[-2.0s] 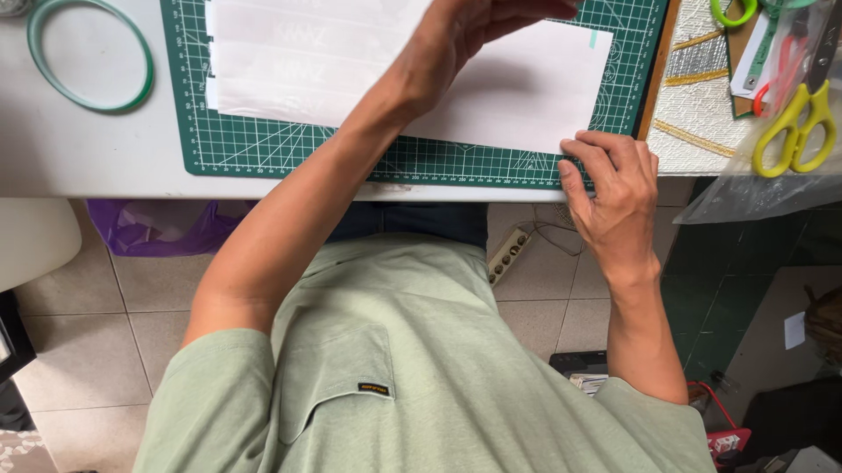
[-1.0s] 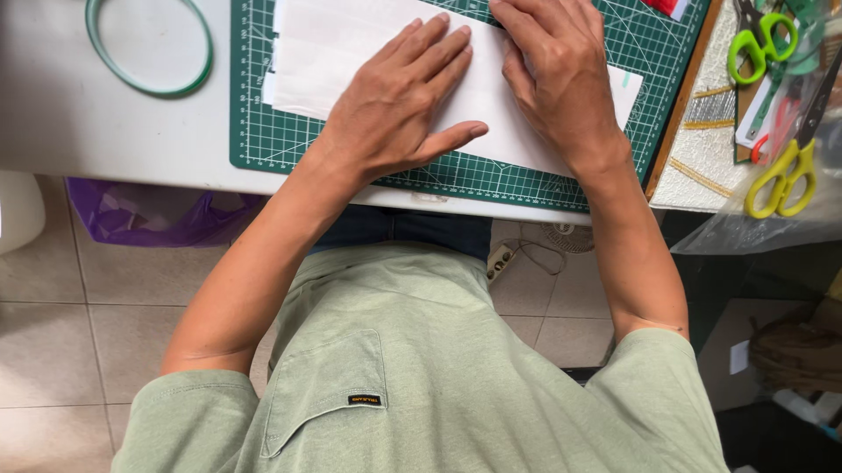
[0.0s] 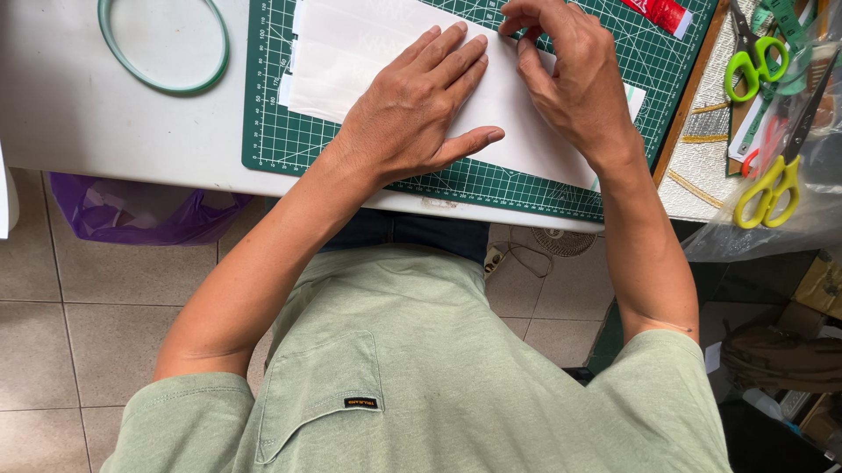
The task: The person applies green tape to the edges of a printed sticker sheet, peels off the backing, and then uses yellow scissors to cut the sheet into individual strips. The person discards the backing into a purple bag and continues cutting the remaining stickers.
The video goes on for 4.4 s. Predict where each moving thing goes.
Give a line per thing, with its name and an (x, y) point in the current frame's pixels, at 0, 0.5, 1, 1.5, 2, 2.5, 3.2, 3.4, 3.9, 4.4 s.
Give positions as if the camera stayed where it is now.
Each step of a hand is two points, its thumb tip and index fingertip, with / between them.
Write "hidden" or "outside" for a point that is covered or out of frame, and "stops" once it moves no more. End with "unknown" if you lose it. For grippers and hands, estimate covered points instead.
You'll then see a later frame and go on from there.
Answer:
left hand: (503, 134)/(475, 56) (491, 122)/(475, 52) (457, 112)/(476, 67) (447, 114)/(464, 79) (453, 142)/(453, 128) (453, 150)/(450, 136) (450, 152)/(443, 139) (449, 153)/(442, 137) (454, 167)/(441, 137) (456, 169)/(447, 139)
right hand: (529, 34)/(511, 18) (518, 49)/(500, 23) (535, 112)/(514, 89) (462, 204)/(459, 190) (460, 208)/(462, 193) (461, 170)/(467, 166) (458, 155)/(465, 153) (454, 154)/(463, 152) (452, 154)/(461, 152) (458, 150)/(469, 147)

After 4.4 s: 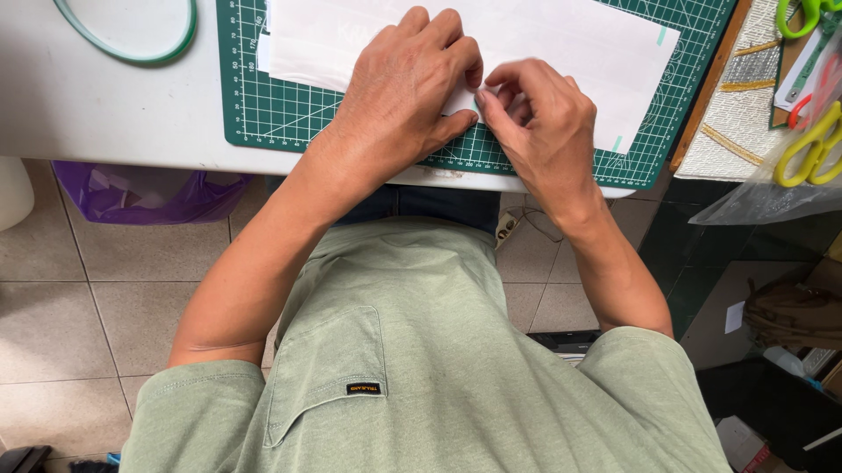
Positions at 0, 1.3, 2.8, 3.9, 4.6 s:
left hand: (475, 116)/(466, 78) outside (221, 2)/outside (222, 6)/outside (203, 4)/outside
right hand: (478, 93)/(490, 88) (476, 119)/(463, 87) outside outside (283, 14)/outside

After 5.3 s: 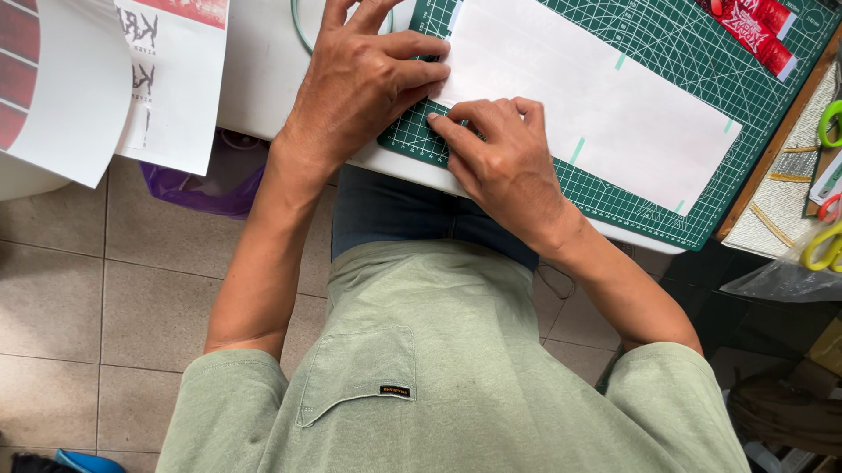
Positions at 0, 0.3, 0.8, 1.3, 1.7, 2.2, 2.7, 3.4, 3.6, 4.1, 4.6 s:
red printed strip sheet with white back: (581, 100) (581, 100) (581, 100) (581, 100) (581, 100) (581, 100) (581, 100) (581, 100) (581, 100) (577, 149) (541, 193)
left hand: (432, 83)/(433, 79) (429, 81)/(427, 77) (426, 76)/(424, 71) (426, 77)/(429, 71) (422, 73)/(425, 68) (420, 72)/(420, 65) (420, 86)/(422, 77) (450, 169)/(448, 142) (523, 246)/(532, 181) (525, 264)/(531, 203) (489, 250)/(508, 238)
right hand: (450, 146)/(436, 122) (428, 119)/(437, 102) (431, 89)/(442, 85) (431, 87)/(442, 83) (432, 80)/(449, 75) (441, 126)/(433, 88) (453, 149)/(439, 91) (666, 279)/(704, 262) (638, 287)/(678, 259) (625, 288)/(658, 265) (628, 288)/(633, 288)

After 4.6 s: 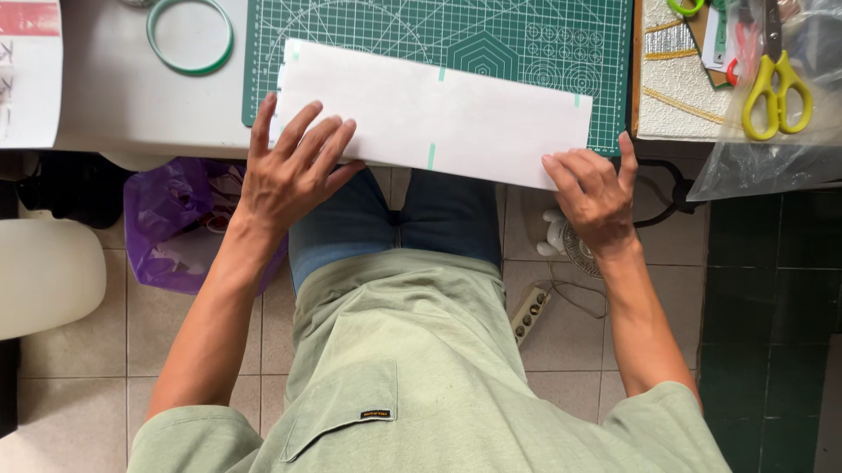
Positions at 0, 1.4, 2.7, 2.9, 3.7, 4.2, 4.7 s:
red printed strip sheet with white back: (432, 118) (443, 58) (410, 52) stops
left hand: (355, 164)/(351, 126) (250, 24)/(247, 3) (261, 44)/(243, 9) unknown
right hand: (554, 173)/(546, 159) (571, 70)/(573, 47) (461, 14)/outside (481, 24)/(470, 20) (463, 108)/(428, 82) (472, 106)/(446, 69) (582, 137)/(577, 110)

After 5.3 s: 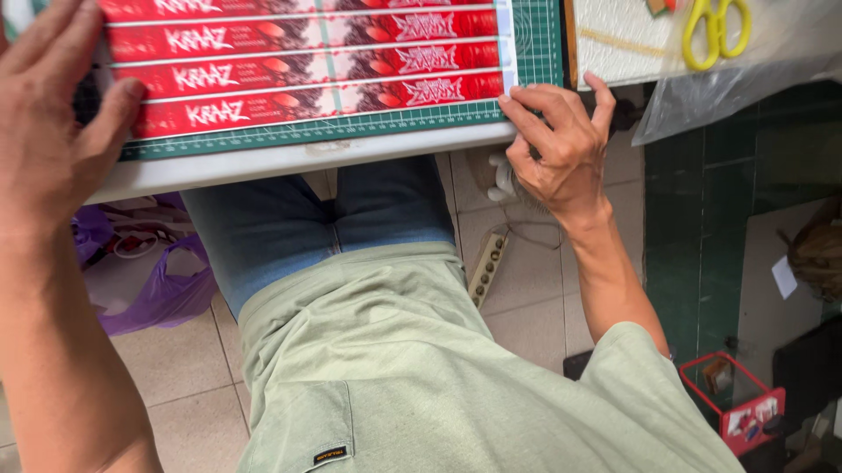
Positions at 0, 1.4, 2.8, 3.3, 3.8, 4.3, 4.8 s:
red printed strip sheet with white back: (318, 50) (318, 50) (335, 69) (366, 112) (364, 118) (382, 143) (377, 16)
left hand: (128, 89)/(87, 16) (122, 86)/(87, 3) (91, 129)/(55, 78) (358, 210)/(387, 181) (367, 193)/(422, 171) (307, 211)/(401, 174) (231, 31)/(384, 36)
right hand: (524, 131)/(506, 103) (539, 0)/outside (448, 144)/(446, 70) (442, 208)/(421, 176) (585, 173)/(523, 175) (559, 203)/(497, 176) (608, 45)/(547, 27)

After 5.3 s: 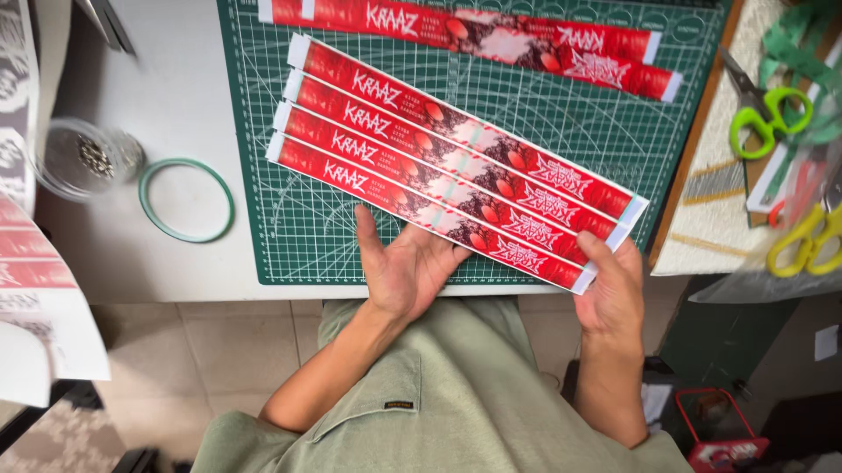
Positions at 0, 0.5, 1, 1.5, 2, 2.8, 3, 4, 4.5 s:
red printed strip sheet with white back: (455, 166) (517, 208) outside outside outside outside outside outside outside
left hand: (349, 213)/(460, 181) (253, 207)/(424, 163) outside/(523, 317) outside outside outside outside unknown
right hand: (584, 236)/(584, 204) (687, 344)/(681, 301) outside outside outside outside outside outside outside

